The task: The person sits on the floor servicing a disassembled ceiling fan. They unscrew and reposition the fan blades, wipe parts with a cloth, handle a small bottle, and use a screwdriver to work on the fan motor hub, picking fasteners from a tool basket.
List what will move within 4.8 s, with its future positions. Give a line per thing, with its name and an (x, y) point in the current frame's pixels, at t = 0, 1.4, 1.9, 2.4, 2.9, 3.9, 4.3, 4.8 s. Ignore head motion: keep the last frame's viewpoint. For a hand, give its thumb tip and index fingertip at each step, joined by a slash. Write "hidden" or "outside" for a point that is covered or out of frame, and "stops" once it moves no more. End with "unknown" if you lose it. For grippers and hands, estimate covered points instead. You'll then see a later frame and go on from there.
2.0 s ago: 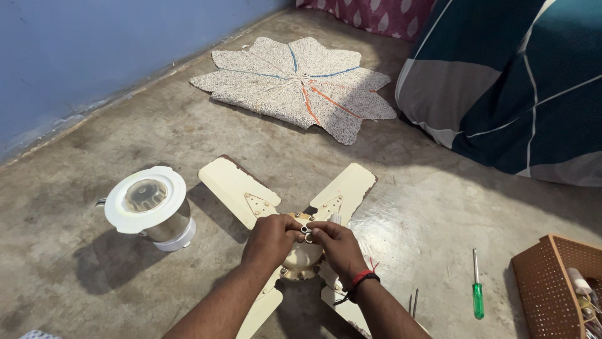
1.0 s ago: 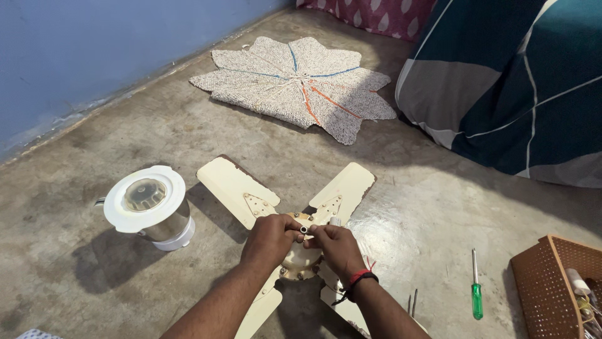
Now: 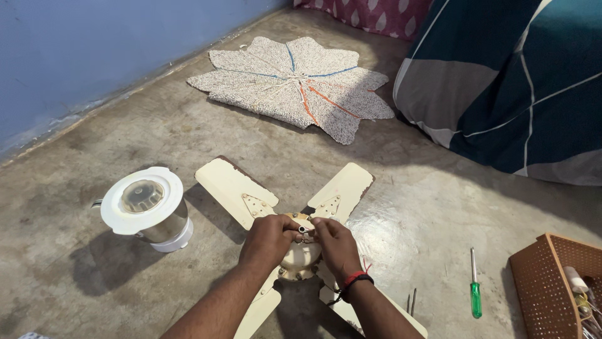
small metal nut: hidden hidden hidden hidden hidden hidden (317, 231) (348, 230)
right hand: (315, 222)/(309, 229) (315, 226)/(309, 223) (322, 233)/(317, 229) (319, 232)/(316, 225) (315, 234)/(310, 230) (312, 236)/(309, 230) (324, 230)/(320, 224) (355, 229)/(345, 222)

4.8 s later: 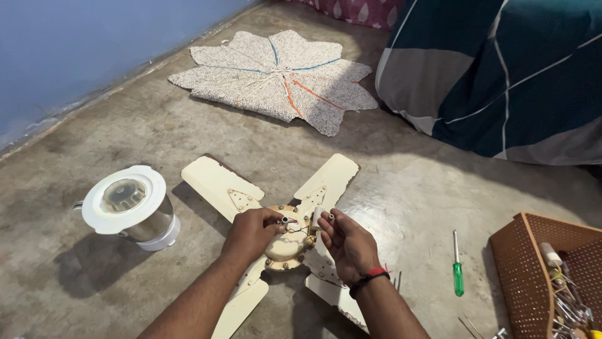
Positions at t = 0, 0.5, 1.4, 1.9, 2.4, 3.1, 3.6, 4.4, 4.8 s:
green-handled screwdriver: (457, 266) (457, 266) (457, 266) (457, 266) (457, 266) (457, 266) (457, 266) (450, 270) (448, 281)
red-handled screwdriver: (468, 328) (468, 328) (468, 328) (468, 328) (468, 328) (468, 328) (468, 328) (468, 328) (485, 328)
metal socket wrench: (499, 334) (499, 334) (499, 334) (499, 334) (499, 334) (499, 334) (499, 334) (499, 334) (482, 331)
brown plastic tool basket: (551, 280) (551, 280) (551, 280) (551, 280) (551, 280) (551, 280) (574, 301) (582, 282) (582, 282)
small metal nut: (331, 217) (356, 229) (394, 239) (394, 232) stops
left hand: (282, 229)/(280, 218) (294, 225)/(285, 200) (379, 261)/(377, 237) (378, 262)/(377, 232) (375, 267)/(376, 248) (360, 299)/(358, 264) (450, 315)/(440, 270) (454, 310)/(454, 282) (434, 294)/(438, 291)
right hand: (341, 217)/(332, 211) (361, 232)/(353, 221) (389, 243)/(393, 238) (391, 236)/(390, 231) (391, 254)/(395, 243) (384, 290)/(384, 276) (463, 266)/(483, 247) (483, 303)/(493, 271) outside/(481, 333)

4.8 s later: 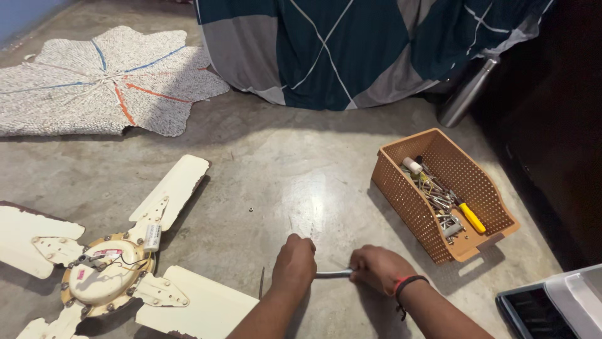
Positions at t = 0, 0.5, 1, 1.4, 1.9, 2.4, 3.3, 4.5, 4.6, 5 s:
green-handled screwdriver: (311, 237) (363, 241) (358, 227) stops
red-handled screwdriver: (366, 276) (375, 257) (363, 252) stops
metal socket wrench: (334, 274) (368, 232) stops
dark metal bolt: hidden hidden hidden hidden (107, 249) (117, 249) (101, 226) (214, 216) (238, 214) (259, 215)
left hand: (305, 254)/(311, 249) (356, 252)/(361, 233) (287, 252)/(289, 227) (181, 253)/(184, 231) (114, 249)/(113, 235) (124, 245)/(130, 246) (96, 234)/(110, 227) (196, 245)/(193, 224) (218, 247)/(213, 226) (253, 247)/(247, 215)
right hand: (353, 278)/(355, 270) (372, 242)/(380, 237) (315, 237)/(313, 223) (201, 241)/(201, 229) (142, 242)/(146, 230) (133, 260)/(139, 233) (132, 237)/(135, 221) (226, 220)/(227, 211) (245, 215)/(248, 208) (268, 216)/(271, 213)

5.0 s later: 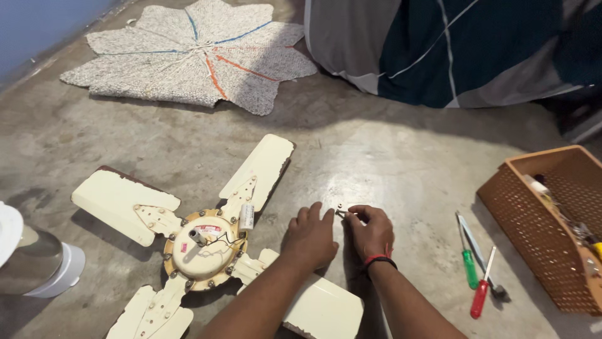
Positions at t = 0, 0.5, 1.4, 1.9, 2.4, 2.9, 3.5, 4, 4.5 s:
green-handled screwdriver: (467, 252) (467, 252) (467, 252) (467, 252) (467, 252) (467, 252) (463, 242) (425, 231) (266, 270)
white cylindrical fan capacitor: (246, 217) (246, 217) (246, 217) (247, 212) (243, 254) (240, 263) (232, 268) (220, 260) hidden
left hand: (334, 247)/(329, 211) (341, 254)/(331, 225) (233, 244)/(224, 230) (244, 248)/(250, 241) (257, 262)/(246, 230) (259, 266)/(253, 243) (245, 270)/(241, 250) (234, 252)/(223, 237) (207, 251)/(212, 246)
right hand: (349, 215)/(352, 212) (351, 216)/(361, 204) (273, 246)/(270, 226) (267, 226)/(251, 217) (253, 250)/(253, 239) (280, 261)/(281, 251) (439, 239)/(448, 232) (416, 248)/(421, 242) (271, 262)/(266, 253)

